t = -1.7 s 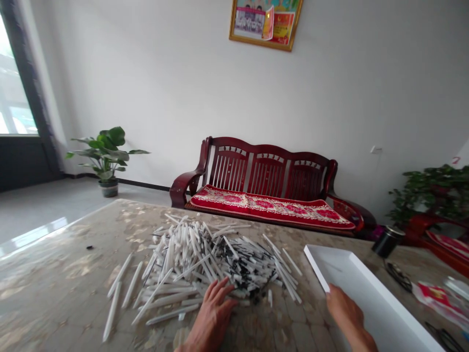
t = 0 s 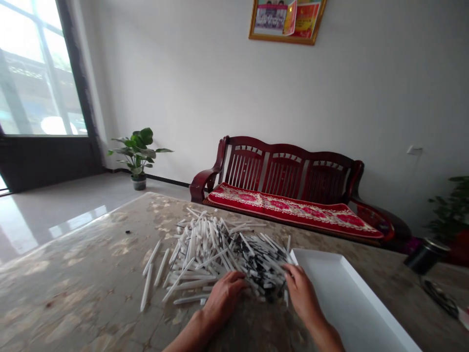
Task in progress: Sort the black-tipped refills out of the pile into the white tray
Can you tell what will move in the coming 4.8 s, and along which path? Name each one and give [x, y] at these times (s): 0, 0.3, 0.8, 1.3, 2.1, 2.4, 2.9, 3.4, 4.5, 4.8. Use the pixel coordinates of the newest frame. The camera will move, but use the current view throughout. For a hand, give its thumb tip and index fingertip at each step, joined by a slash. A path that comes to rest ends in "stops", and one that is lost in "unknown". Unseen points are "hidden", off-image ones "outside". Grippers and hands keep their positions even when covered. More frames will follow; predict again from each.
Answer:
translucent white pen: [242, 280] [244, 268] [234, 260] [232, 258] [234, 259] [232, 256] [237, 261] [222, 252] [237, 263] [239, 266]
small black pen tip: hidden hidden hidden hidden hidden hidden hidden hidden [268, 291] [268, 278]
left hand: [242, 287]/[250, 290] [252, 265]/[251, 267] [236, 255]/[236, 258] [234, 252]/[234, 256] [235, 253]/[233, 257] [234, 251]/[232, 255] [241, 258]/[242, 263] [225, 248]/[225, 250] [244, 263]/[241, 263] [246, 265]/[243, 265]
right hand: [288, 273]/[280, 267] [255, 271]/[249, 269] [273, 282]/[269, 282] [283, 283]/[281, 284] [280, 287]/[275, 289] [277, 278]/[273, 279] [252, 270]/[255, 270] [226, 289]/[226, 262] [270, 294]/[264, 294] [270, 279]/[266, 278]

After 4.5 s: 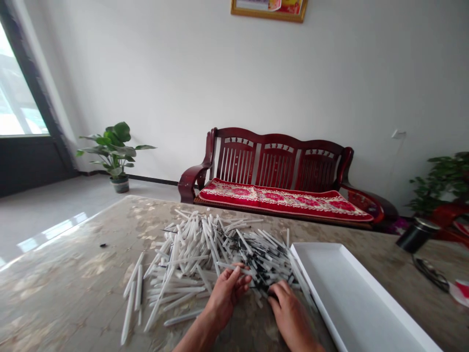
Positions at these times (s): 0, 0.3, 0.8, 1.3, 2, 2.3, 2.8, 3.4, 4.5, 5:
translucent white pen: [234, 268] [237, 271] [242, 273] [242, 274] [246, 278] [247, 280] [245, 278] [249, 283] [250, 281] [241, 272]
small black pen tip: [270, 293] [270, 279] [260, 280] [260, 280] [262, 282] [264, 283] [262, 283] hidden hidden hidden
left hand: [242, 267]/[240, 267] [245, 269]/[242, 269] [249, 271]/[244, 272] [250, 274]/[248, 275] [254, 279]/[252, 278] [254, 279]/[251, 282] [253, 276]/[249, 282] [257, 281]/[253, 283] [258, 284]/[253, 283] [247, 270]/[247, 280]
right hand: [273, 296]/[267, 297] [272, 281]/[268, 279] [261, 283]/[261, 284] [260, 282]/[260, 282] [264, 282]/[261, 283] [268, 282]/[261, 283] [266, 282]/[261, 283] [266, 280]/[263, 289] [266, 280]/[263, 306] [290, 280]/[283, 278]

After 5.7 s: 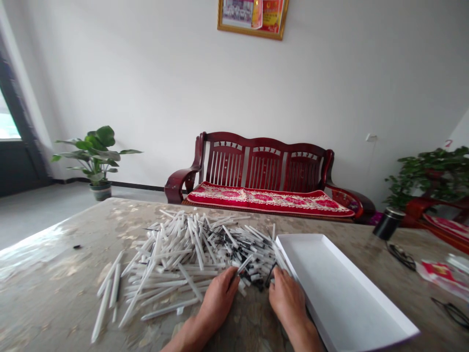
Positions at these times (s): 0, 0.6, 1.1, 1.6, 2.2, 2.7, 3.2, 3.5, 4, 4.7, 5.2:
translucent white pen: [242, 266] [253, 270] [251, 272] [249, 273] [249, 274] [248, 277] [250, 272] [249, 273] [248, 274] [287, 249] [294, 256]
left hand: [238, 277]/[244, 277] [239, 279]/[246, 278] [240, 280]/[246, 280] [238, 281]/[245, 281] [235, 281]/[242, 281] [233, 284]/[242, 280] [233, 279]/[241, 276] [236, 280]/[243, 282] [235, 281]/[244, 279] [241, 279]/[248, 282] [231, 266]/[238, 266]
right hand: [278, 282]/[273, 278] [270, 261]/[265, 262] [264, 263]/[259, 262] [259, 265]/[254, 263] [259, 267]/[255, 267] [257, 271]/[256, 273] [264, 262]/[258, 269] [258, 265]/[255, 271] [258, 265]/[255, 276] [286, 236]/[283, 240] [289, 249]/[289, 252]

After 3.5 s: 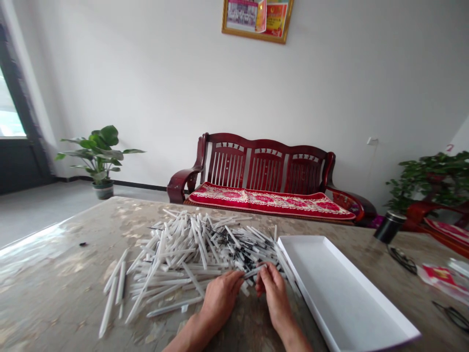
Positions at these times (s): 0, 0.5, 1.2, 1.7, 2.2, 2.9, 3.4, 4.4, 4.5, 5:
translucent white pen: [251, 273] [250, 274] [289, 250] [296, 258] hidden hidden hidden hidden hidden hidden
translucent white pen: hidden hidden hidden hidden hidden [230, 264] [219, 260] [215, 257] stops
left hand: [239, 280]/[245, 282] [238, 281]/[246, 279] [243, 279]/[251, 282] [234, 265]/[240, 266] [227, 267]/[235, 264] [234, 271]/[240, 269] [226, 253]/[227, 261] [221, 256]/[216, 257] stops
right hand: [261, 265]/[258, 271] [261, 265]/[257, 277] [288, 237]/[285, 241] [291, 250]/[290, 254] [289, 249]/[284, 249] [269, 261]/[264, 259] [253, 260]/[248, 258] [268, 274]/[266, 277] [268, 278]/[266, 282] [268, 281]/[265, 285]

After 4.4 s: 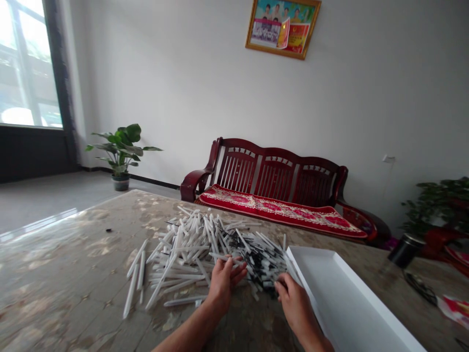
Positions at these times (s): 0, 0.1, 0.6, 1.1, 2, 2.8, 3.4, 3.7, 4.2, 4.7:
translucent white pen: [227, 257] [227, 257] [226, 257] [234, 259] [236, 263] [237, 264] [242, 268] stops
small black pen tip: hidden hidden hidden [271, 283] [274, 279] [270, 278] [262, 276] stops
left hand: [233, 257]/[229, 258] [233, 257]/[228, 258] [234, 256]/[228, 258] [244, 258]/[238, 261] [245, 259]/[239, 264] [246, 263]/[242, 265] [253, 267]/[246, 268] [252, 269]/[247, 269] stops
right hand: [278, 282]/[275, 285] [277, 286]/[275, 289] [277, 289]/[274, 293] [274, 285]/[270, 287] [276, 279]/[272, 280] [268, 278]/[267, 274] [261, 275]/[264, 275] [262, 278]/[261, 277] [263, 275]/[260, 280] [262, 275]/[259, 281]

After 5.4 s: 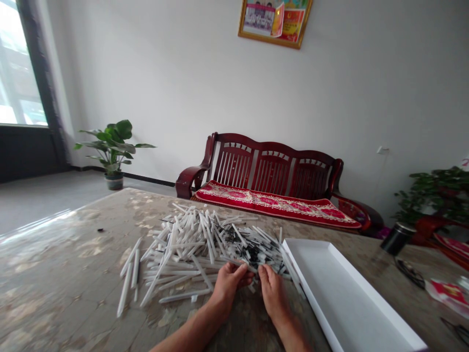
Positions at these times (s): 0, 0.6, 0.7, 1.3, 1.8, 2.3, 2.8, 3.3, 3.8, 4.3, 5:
translucent white pen: [242, 265] [241, 265] [242, 265] [247, 265] [242, 286] [243, 260] [237, 255] [241, 259] [246, 260] [246, 257] [308, 266]
left hand: [250, 263]/[245, 266] [250, 264]/[246, 267] [251, 264]/[248, 268] [255, 268]/[250, 269] [252, 269]/[251, 291] [243, 255]/[241, 255] [240, 252]/[237, 252] [244, 255]/[239, 256] [245, 258]/[242, 258] [247, 259]/[243, 257] [251, 265]/[247, 264]
right hand: [260, 265]/[256, 276] [257, 267]/[255, 274] [258, 266]/[255, 277] [263, 264]/[259, 278] [261, 265]/[258, 278] [264, 258]/[260, 255] [267, 257]/[261, 253] [261, 264]/[255, 261] [260, 266]/[255, 265] [257, 253]/[257, 253] [296, 246]/[295, 242]

